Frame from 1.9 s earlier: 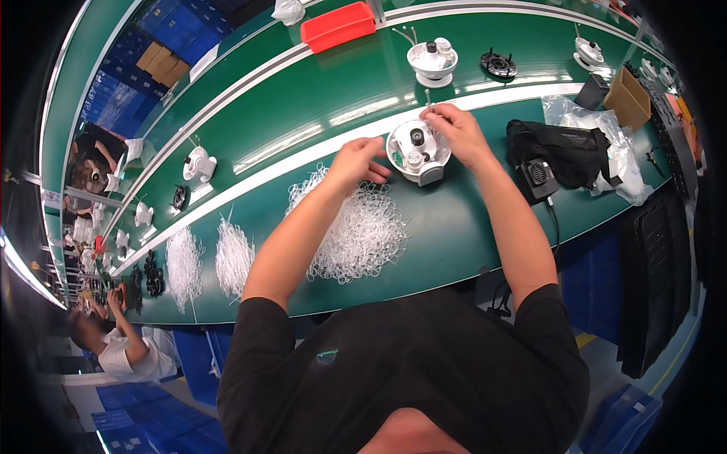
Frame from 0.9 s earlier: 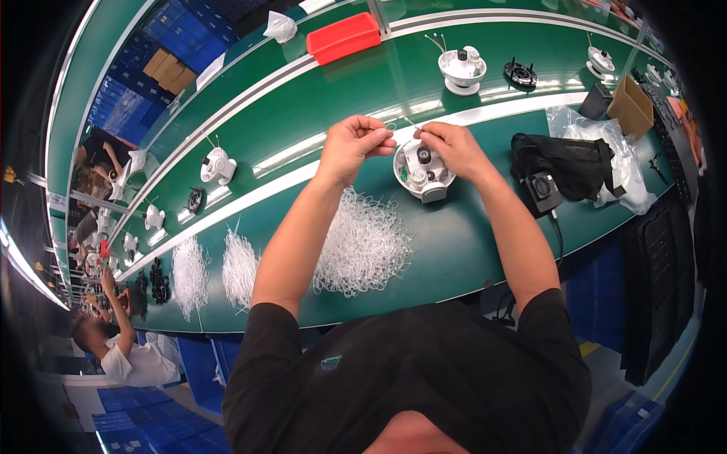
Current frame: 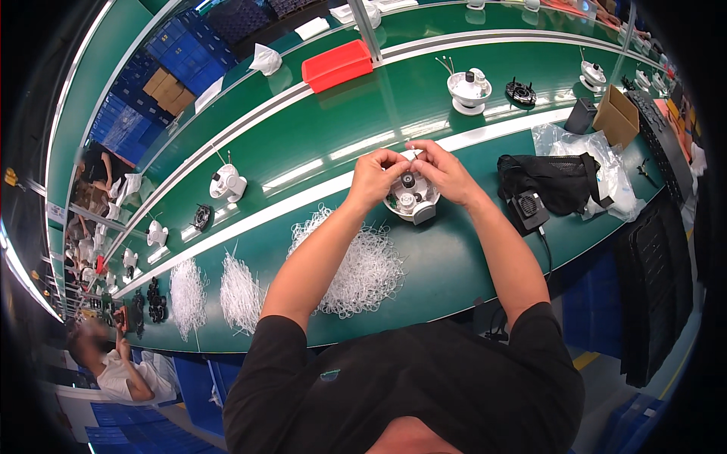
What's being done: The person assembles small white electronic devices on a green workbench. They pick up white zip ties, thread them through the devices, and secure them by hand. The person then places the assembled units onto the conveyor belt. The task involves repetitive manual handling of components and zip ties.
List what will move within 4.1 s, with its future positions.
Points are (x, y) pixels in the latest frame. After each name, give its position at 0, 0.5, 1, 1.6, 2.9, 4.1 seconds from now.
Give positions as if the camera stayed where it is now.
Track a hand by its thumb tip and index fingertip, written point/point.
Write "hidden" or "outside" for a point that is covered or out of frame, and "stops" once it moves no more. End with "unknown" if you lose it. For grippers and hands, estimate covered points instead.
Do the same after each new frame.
white round device: (412, 193) (414, 192) (413, 195) (413, 192) (480, 83) (480, 83)
white round device: (227, 183) (227, 183) (227, 183) (227, 183) (227, 183) (320, 144)
left hand: (407, 164)/(404, 163) (400, 175)/(408, 170) (402, 174)/(400, 171) (389, 183)/(390, 190) (385, 222)/(383, 217) (313, 159)/(318, 158)
right hand: (417, 161)/(410, 157) (432, 145)/(423, 150) (419, 177)/(419, 169) (445, 150)/(443, 152) (428, 174)/(430, 173) (409, 167)/(408, 157)

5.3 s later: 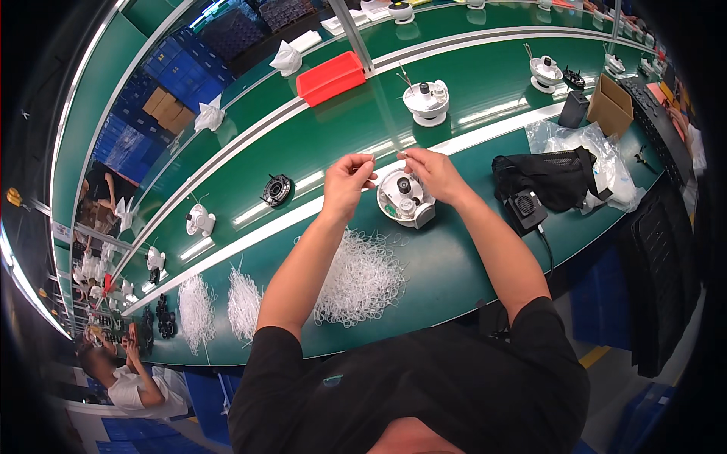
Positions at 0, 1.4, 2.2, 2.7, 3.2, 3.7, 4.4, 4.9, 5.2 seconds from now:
white round device: (406, 197) (406, 196) (402, 200) (389, 135) (391, 119) stops
white round device: (200, 220) (200, 220) (200, 220) (200, 220) (200, 220) (200, 220) (200, 220) (257, 181) (269, 170)
thin white tie loop: (377, 160) (401, 171) (396, 173) hidden hidden hidden hidden hidden hidden
left hand: (371, 163)/(371, 159) (391, 183)/(392, 178) (383, 174)/(375, 173) (371, 142)/(374, 147) (399, 212)/(392, 206) (404, 244)/(403, 235) (315, 190)/(315, 191) (249, 185)/(258, 190) (272, 180)/(277, 179)
right hand: (409, 161)/(401, 158) (413, 161)/(412, 165) (413, 171)/(412, 164) (429, 165)/(430, 161) (430, 167)/(430, 161) stops

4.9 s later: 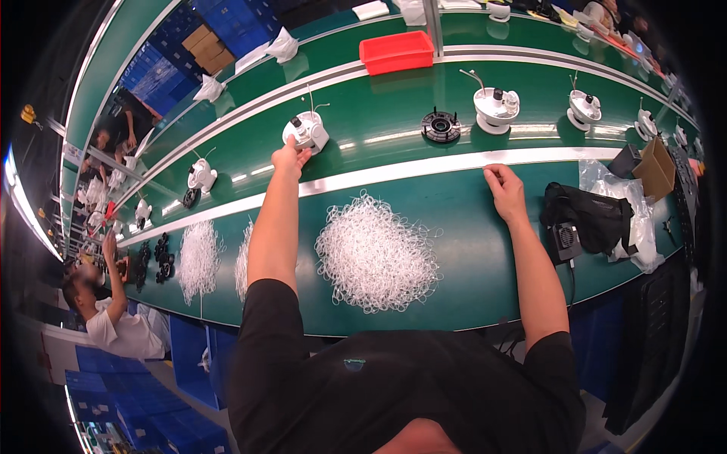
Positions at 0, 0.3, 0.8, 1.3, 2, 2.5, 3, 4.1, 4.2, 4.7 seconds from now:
white round device: (306, 133) (326, 124) (513, 206) (513, 209) (517, 203) (512, 204) (499, 200) (488, 202) (487, 202) (424, 118)
thin white tie loop: hidden hidden hidden hidden (466, 154) (470, 162) (462, 171) hidden hidden hidden
left hand: (290, 135)/(298, 142) (317, 136)/(322, 136) (447, 191)/(448, 197) (427, 175)/(427, 179) (459, 150)/(461, 145) (466, 161)/(466, 162) (453, 170)/(456, 167) (443, 173)/(432, 169) (441, 178)/(435, 181) (394, 117)/(400, 126)
right hand: (487, 173)/(487, 171) (483, 173)/(483, 167) (486, 161)/(486, 154) (484, 164)/(478, 159) (479, 168)/(473, 163) (479, 168)/(473, 163) (482, 155)/(475, 155) (496, 157)/(491, 153) (506, 159)/(499, 156) (485, 170)/(485, 166)

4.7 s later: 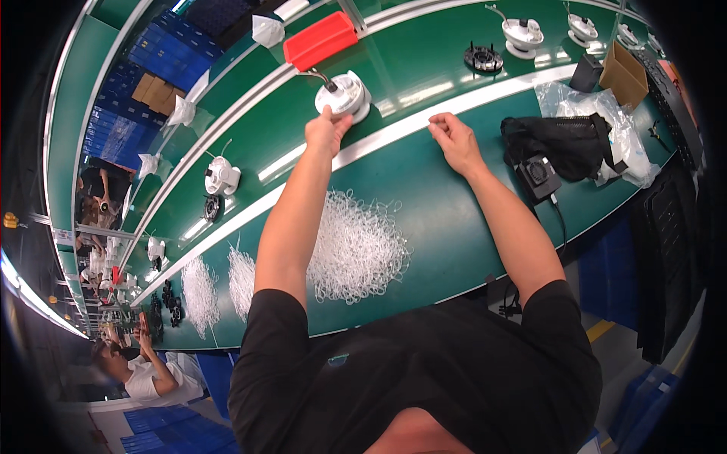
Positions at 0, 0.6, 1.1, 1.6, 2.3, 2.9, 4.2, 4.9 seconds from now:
white round device: (222, 177) (222, 177) (222, 177) (222, 177) (245, 158) (320, 150) (401, 185) (402, 190)
thin white tie loop: hidden hidden hidden (315, 170) hidden hidden (376, 139) (401, 135)
left hand: (330, 105)/(340, 111) (400, 207)/(395, 200) (358, 170)/(358, 164) (313, 167)/(310, 167) (251, 159)/(257, 164) (345, 151)/(349, 146) (367, 141)/(368, 136) (398, 142)/(395, 135)
right hand: (432, 126)/(434, 121) (429, 133)/(430, 132) (435, 132)/(435, 132) (435, 133)/(436, 132) (433, 136)/(434, 132) (388, 139)/(399, 109) (414, 136)/(405, 132) (414, 139)/(408, 141)

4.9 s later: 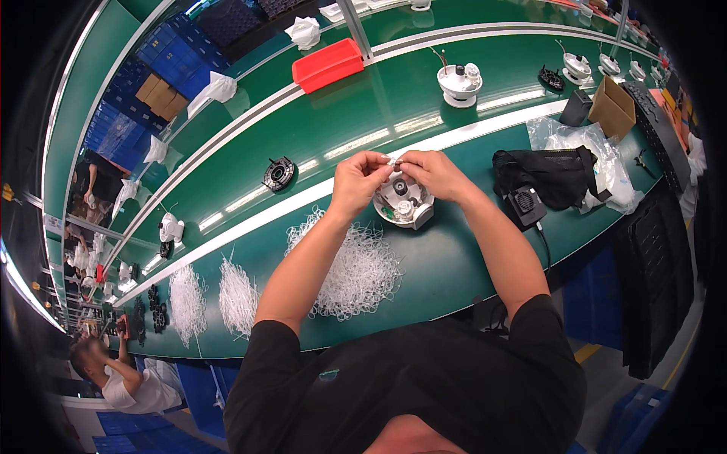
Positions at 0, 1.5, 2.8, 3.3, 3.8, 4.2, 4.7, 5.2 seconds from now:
white round device: (404, 199) (402, 204) (404, 208) (399, 208) (303, 141) (292, 150) (309, 150) (309, 150)
thin white tie loop: (393, 162) (400, 168) (400, 177) hidden hidden hidden hidden hidden
left hand: (389, 169)/(387, 162) (398, 171)/(395, 167) (390, 179)/(388, 176) (381, 185)/(375, 179) (295, 148)/(300, 147) (313, 160)/(311, 168) (350, 215)/(348, 210) (349, 192)/(348, 176)
right hand: (404, 167)/(399, 169) (406, 169)/(398, 148) (409, 182)/(407, 173) (428, 148)/(422, 134) (425, 163)/(425, 159) stops

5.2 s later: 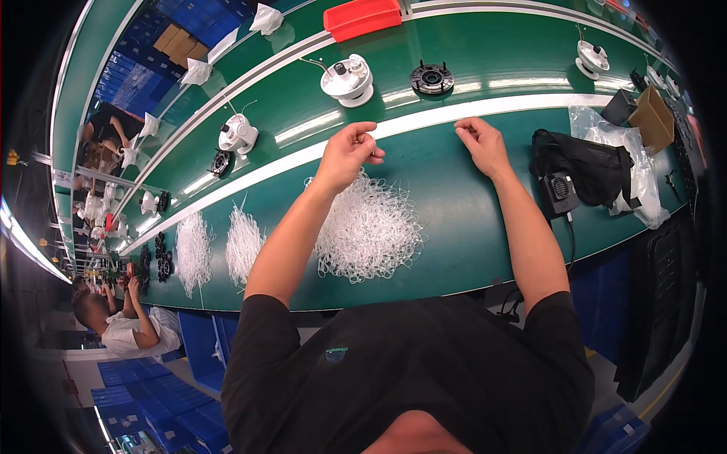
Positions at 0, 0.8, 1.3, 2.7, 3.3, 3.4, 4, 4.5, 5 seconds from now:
white round device: (237, 134) (237, 134) (237, 134) (354, 100) (454, 169) (448, 169) stops
thin white tie loop: hidden (400, 167) (389, 165) hidden (416, 148) (405, 130) (431, 129) (435, 131) (437, 136)
left hand: (374, 143)/(375, 127) (396, 168)/(395, 166) (384, 167)/(387, 169) (341, 118)/(343, 110) (414, 149)/(410, 148) (400, 130)/(399, 127) (424, 129)/(425, 123) (428, 130)/(428, 131) (428, 142)/(430, 138)
right hand: (459, 130)/(459, 127) (404, 159)/(405, 154) (394, 163)/(386, 159) (434, 128)/(436, 114) (448, 133)/(443, 129) (444, 133)/(437, 133) (441, 133)/(437, 132) (441, 132)/(436, 126) (452, 115)/(446, 118)

